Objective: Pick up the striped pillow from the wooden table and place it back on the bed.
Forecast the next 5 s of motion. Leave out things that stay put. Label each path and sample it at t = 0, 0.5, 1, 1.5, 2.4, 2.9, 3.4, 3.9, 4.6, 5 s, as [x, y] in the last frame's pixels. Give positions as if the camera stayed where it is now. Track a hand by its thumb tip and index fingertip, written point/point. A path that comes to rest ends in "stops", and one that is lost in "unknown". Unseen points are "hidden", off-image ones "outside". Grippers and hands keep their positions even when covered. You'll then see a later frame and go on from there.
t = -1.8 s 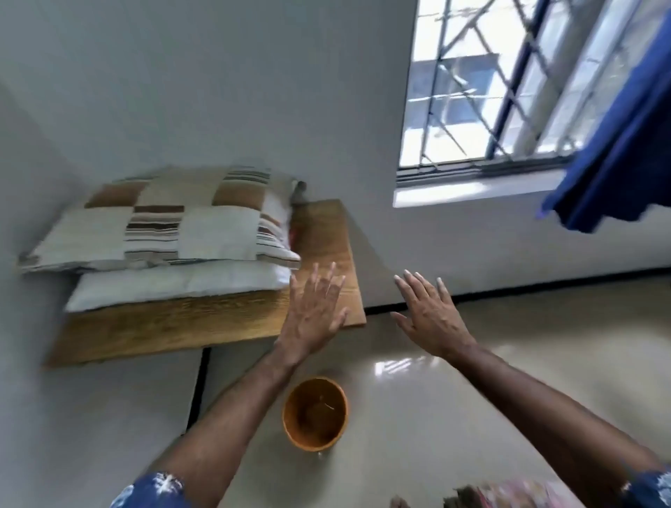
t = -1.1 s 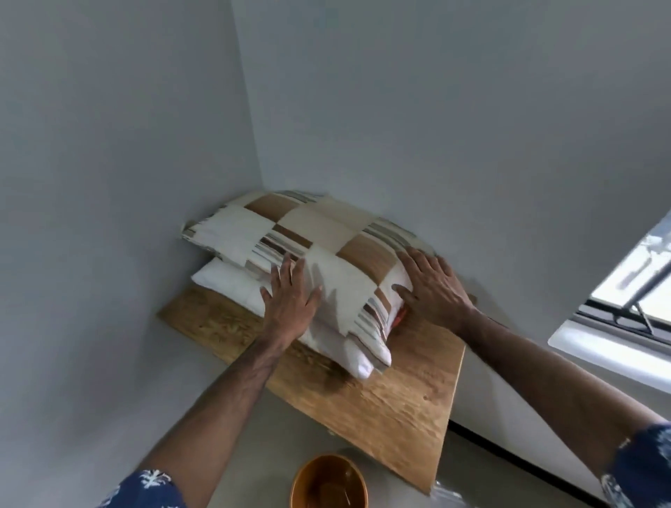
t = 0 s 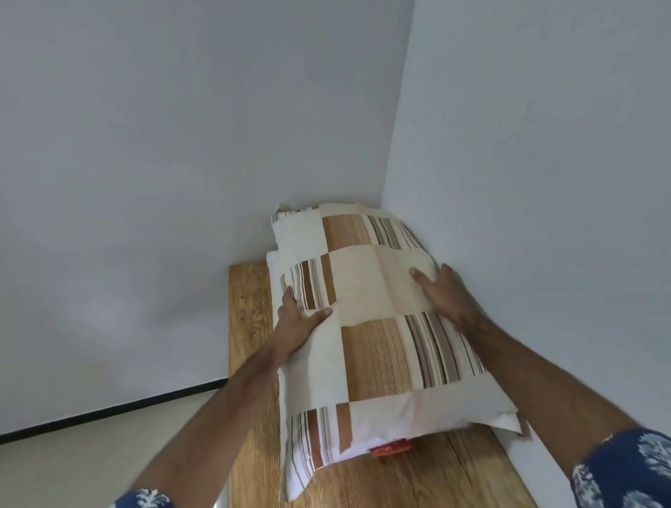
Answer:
beige and brown striped patchwork pillow: [372, 314] [357, 328] [217, 374] hidden hidden hidden hidden hidden hidden hidden
left hand: [333, 311]/[293, 289] [282, 287]/[291, 292] [53, 360]/[76, 346] unknown
right hand: [409, 267]/[432, 273] [387, 256]/[385, 252] [226, 253]/[224, 270] unknown

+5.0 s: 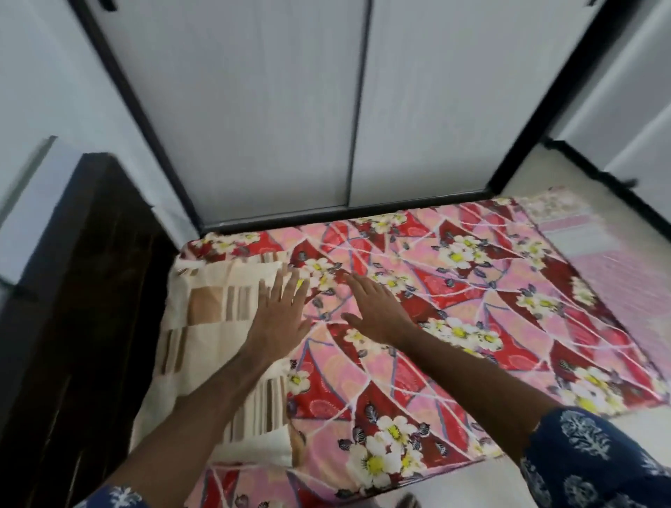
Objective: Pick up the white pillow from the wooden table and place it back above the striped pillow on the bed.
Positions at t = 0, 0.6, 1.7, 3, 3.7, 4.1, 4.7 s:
left hand: [309, 325]/[301, 286] outside outside outside outside outside outside
right hand: [342, 312]/[348, 271] outside outside outside outside outside outside

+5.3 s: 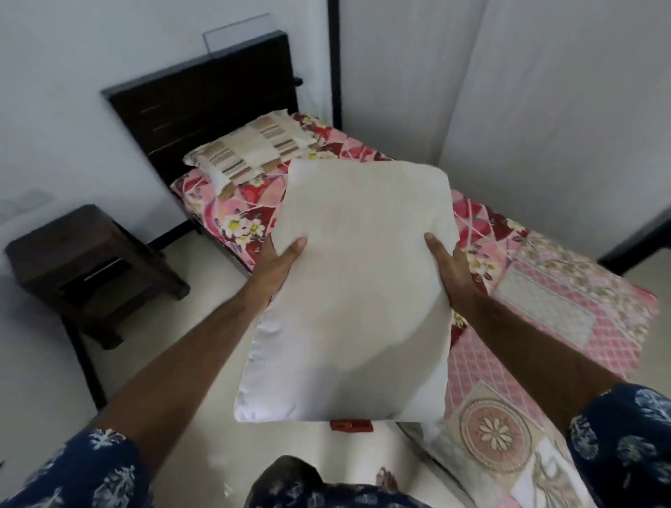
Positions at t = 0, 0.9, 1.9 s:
white pillow with red tag: [356, 288] [254, 156] [260, 138]
left hand: [306, 234]/[285, 219] [231, 115]/[227, 107] [240, 145]/[252, 134]
right hand: [427, 235]/[428, 235] [291, 150]/[296, 164] [257, 145]/[272, 142]

